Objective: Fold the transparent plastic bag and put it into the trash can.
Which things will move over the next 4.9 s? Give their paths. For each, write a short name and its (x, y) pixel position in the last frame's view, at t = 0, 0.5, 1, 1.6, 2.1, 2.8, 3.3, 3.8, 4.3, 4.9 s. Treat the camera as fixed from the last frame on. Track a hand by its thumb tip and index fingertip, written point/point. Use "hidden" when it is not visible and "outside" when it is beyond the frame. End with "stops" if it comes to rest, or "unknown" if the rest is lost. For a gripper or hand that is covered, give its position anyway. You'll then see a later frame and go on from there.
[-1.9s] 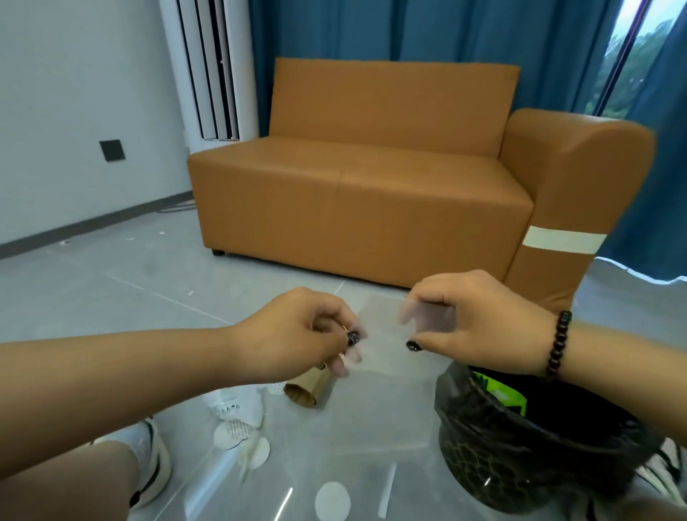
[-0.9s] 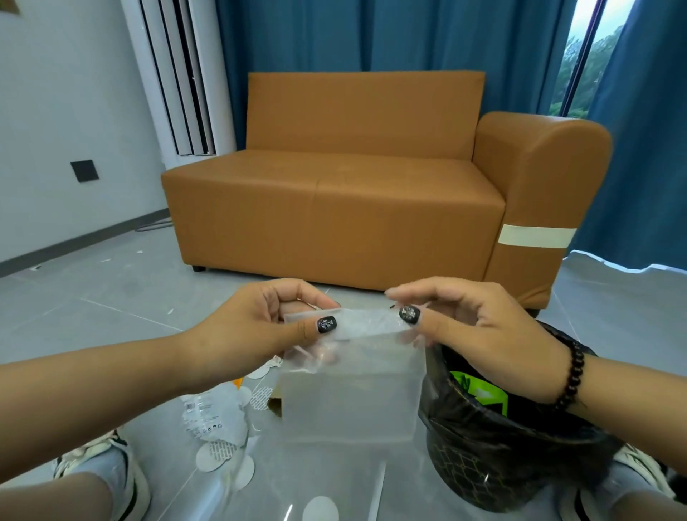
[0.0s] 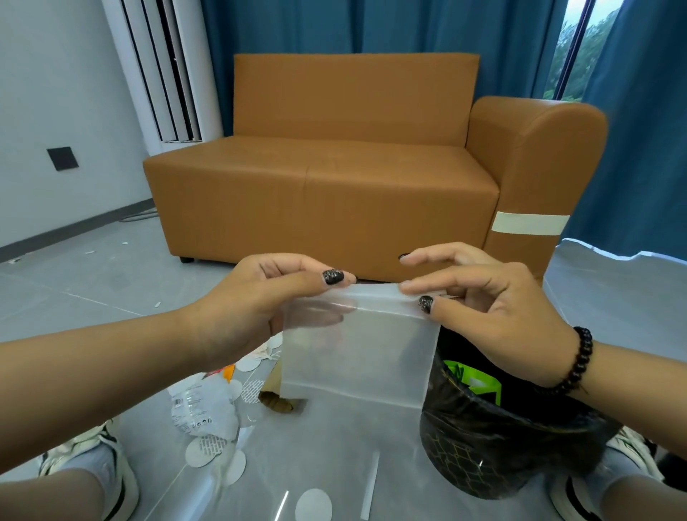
transparent plastic bag: (360, 346) (355, 342) (363, 353) (366, 348) (365, 339) (382, 345) (385, 350) (405, 336) (445, 331) (508, 317)
left hand: (343, 295)/(350, 290) (339, 298)/(340, 292) (340, 295)/(342, 296) (343, 307)/(352, 288) (335, 303)/(352, 280) (345, 319)/(353, 306) (356, 346)/(355, 334) (388, 317)/(395, 349) (423, 340)/(421, 338) (442, 361)/(434, 364)
right hand: (427, 304)/(400, 298) (407, 317)/(398, 290) (421, 302)/(405, 293) (420, 302)/(414, 292) (418, 323)/(405, 298) (411, 330)/(405, 301) (421, 332)/(406, 315) (437, 321)/(427, 312) (465, 326)/(454, 312) (517, 296)/(507, 283)

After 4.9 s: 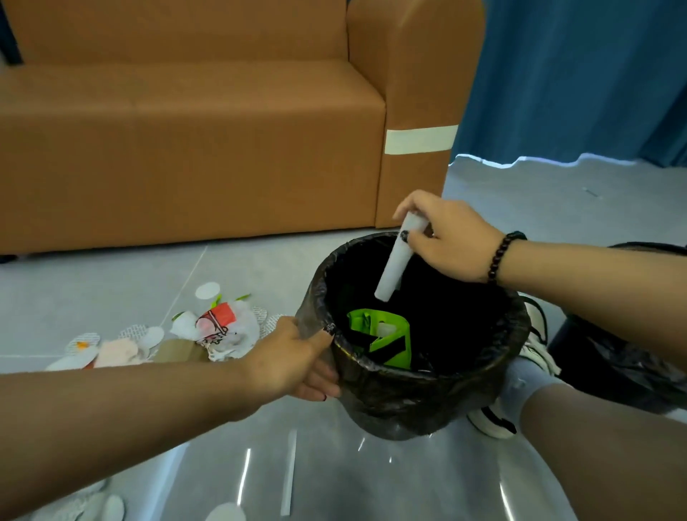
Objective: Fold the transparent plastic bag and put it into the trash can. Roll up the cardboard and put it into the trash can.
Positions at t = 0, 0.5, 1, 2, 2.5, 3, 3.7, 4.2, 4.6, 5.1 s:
transparent plastic bag: (399, 258) (399, 300) (418, 300) stops
curled brown cardboard: (180, 353) (180, 353) (180, 353) (180, 353) (156, 386) (74, 414) (120, 253) outside outside outside
left hand: (333, 330)/(325, 336) (366, 323)/(378, 328) (349, 278)/(345, 304) (60, 421)/(61, 411) (26, 430)/(43, 414) outside outside (45, 459)/(80, 414) (92, 442)/(110, 418) (111, 456)/(131, 372)
right hand: (406, 229)/(394, 215) (395, 271)/(409, 277) (422, 255)/(436, 266) (172, 411)/(180, 373) (141, 436)/(161, 358) (9, 446)/(98, 375) unknown

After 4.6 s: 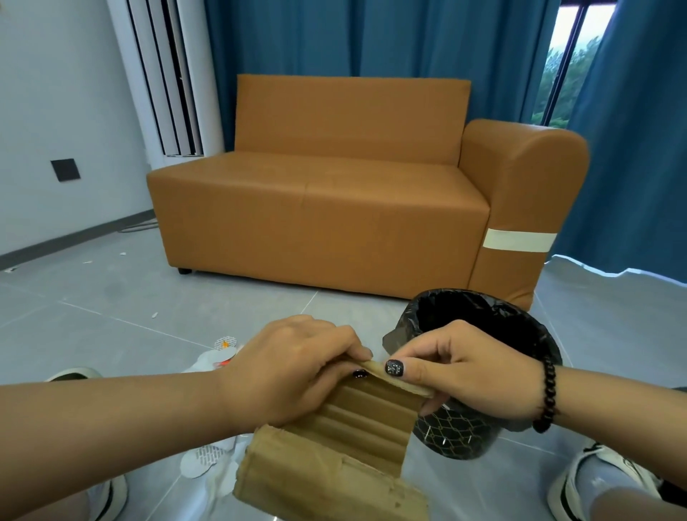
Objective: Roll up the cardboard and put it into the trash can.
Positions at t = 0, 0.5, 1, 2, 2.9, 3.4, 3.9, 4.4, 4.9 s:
curled brown cardboard: (338, 446) (375, 430) (375, 416) (359, 401) (365, 368) (361, 358) (384, 326) (458, 312) (495, 350)
left hand: (359, 364)/(366, 356) (372, 369)/(374, 339) (355, 401)/(356, 368) (348, 376)/(352, 359) (345, 369)/(354, 329) (349, 360)/(349, 348) (362, 351)/(375, 313) (421, 353)/(420, 329) (458, 357)/(464, 361)
right hand: (389, 365)/(372, 374) (399, 360)/(388, 351) (395, 360)/(388, 347) (389, 371)/(375, 340) (403, 351)/(385, 332) (400, 365)/(382, 313) (428, 342)/(415, 303) (497, 319)/(490, 282) (493, 347)/(482, 321)

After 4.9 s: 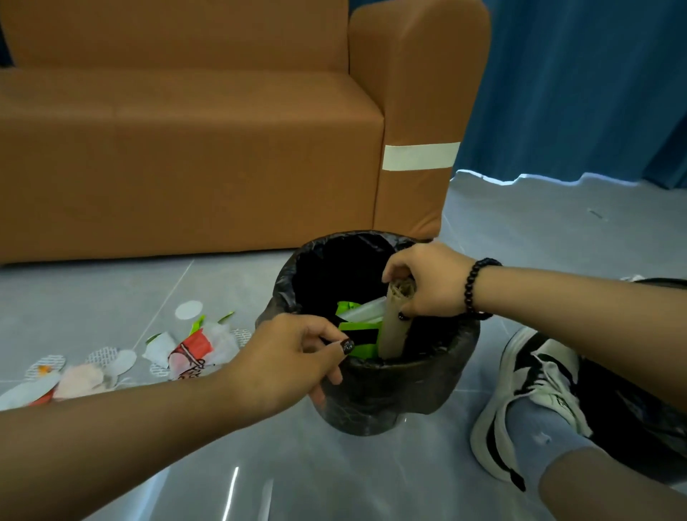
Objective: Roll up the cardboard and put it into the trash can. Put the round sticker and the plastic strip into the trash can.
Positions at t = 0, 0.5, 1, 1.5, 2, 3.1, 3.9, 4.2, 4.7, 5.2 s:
curled brown cardboard: (396, 318) (404, 339) (403, 347) stops
round white sticker: outside outside outside outside outside outside (275, 447) (356, 412) (383, 273) hidden
round white sticker: outside outside outside outside outside outside (218, 476) (298, 428) (340, 281) hidden
crumpled white scrap: outside outside outside outside outside outside outside (271, 507) (237, 403) (220, 397)
left hand: (344, 344)/(353, 349) (365, 375)/(362, 365) (279, 391)/(286, 341) outside outside outside (207, 482)/(198, 484) (286, 440)/(287, 441) (229, 382)/(232, 380) (211, 403)/(209, 402)
right hand: (394, 310)/(379, 274) (392, 342)/(403, 319) (363, 285)/(352, 287) (110, 457)/(96, 445) outside outside (240, 457)/(251, 443) (321, 417)/(327, 401) (360, 263)/(361, 253) (242, 310)/(250, 298)

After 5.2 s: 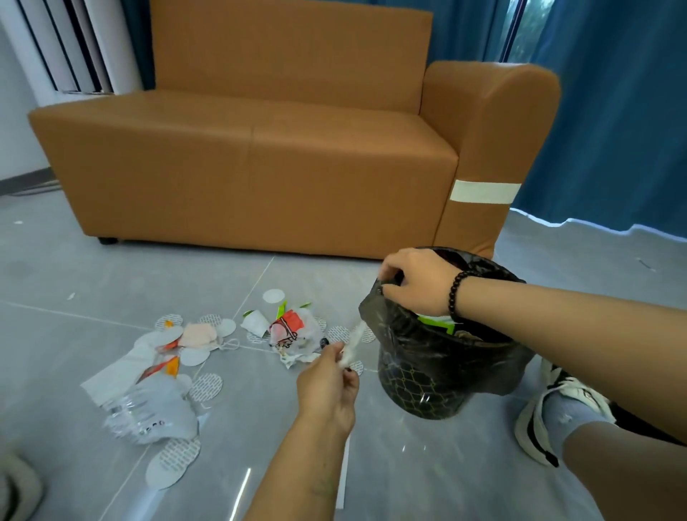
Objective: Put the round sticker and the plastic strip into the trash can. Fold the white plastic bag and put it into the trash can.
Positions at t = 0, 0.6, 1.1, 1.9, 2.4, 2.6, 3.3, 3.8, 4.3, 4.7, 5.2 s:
crumpled white scrap: (351, 345) (355, 368) (424, 274) hidden hidden hidden hidden hidden hidden hidden hidden
white plastic strip: (342, 475) (342, 475) (342, 475) (358, 458) (381, 349) (385, 329) hidden hidden hidden hidden hidden
white printed plastic bag: (151, 410) (151, 410) (151, 410) (151, 410) (151, 410) (151, 410) (151, 410) (151, 410) (160, 403) (274, 345) (345, 279)
left hand: (344, 348)/(347, 346) (360, 376)/(365, 372) (348, 426)/(346, 439) (351, 450)/(352, 453) (375, 364)/(378, 353) (364, 366)/(370, 354) (282, 410)/(287, 400) (171, 430)/(173, 435) (153, 406)/(155, 422) (258, 347)/(258, 358) (318, 310)/(301, 294)
right hand: (379, 284)/(379, 279) (374, 367)/(349, 355) (442, 256)/(439, 256) (449, 280)/(442, 282) (384, 328)/(372, 324) (404, 295)/(396, 299) (389, 248)/(371, 249) (212, 377)/(196, 378) (232, 396)/(217, 393) (277, 345)/(279, 311) (390, 243)/(378, 267)

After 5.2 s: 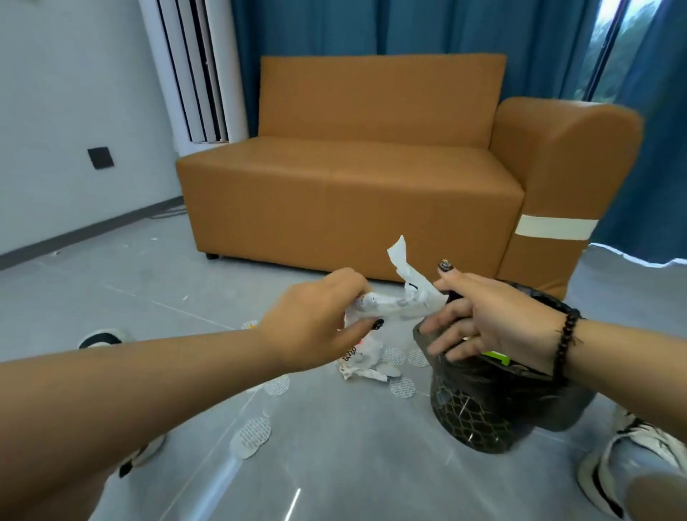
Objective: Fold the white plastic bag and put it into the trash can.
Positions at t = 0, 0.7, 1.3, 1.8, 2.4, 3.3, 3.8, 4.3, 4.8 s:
white printed plastic bag: (399, 295) (388, 298) (351, 325) (381, 323) (376, 327) (378, 317) (364, 283) (397, 292) (447, 290)
left hand: (376, 316)/(364, 303) (344, 304)/(360, 289) (350, 300)/(362, 273) (370, 292)/(371, 307) (374, 288)/(377, 293) (384, 286)/(384, 313) (370, 270)/(367, 257) (400, 279)/(392, 276) (446, 290)/(429, 272)
right hand: (436, 269)/(428, 288) (417, 291)/(408, 292) (402, 274)/(395, 240) (417, 277)/(412, 291) (411, 305)/(400, 258) (404, 287)/(386, 291) (392, 265)/(391, 240) (441, 298)/(434, 306) (472, 294)/(474, 279)

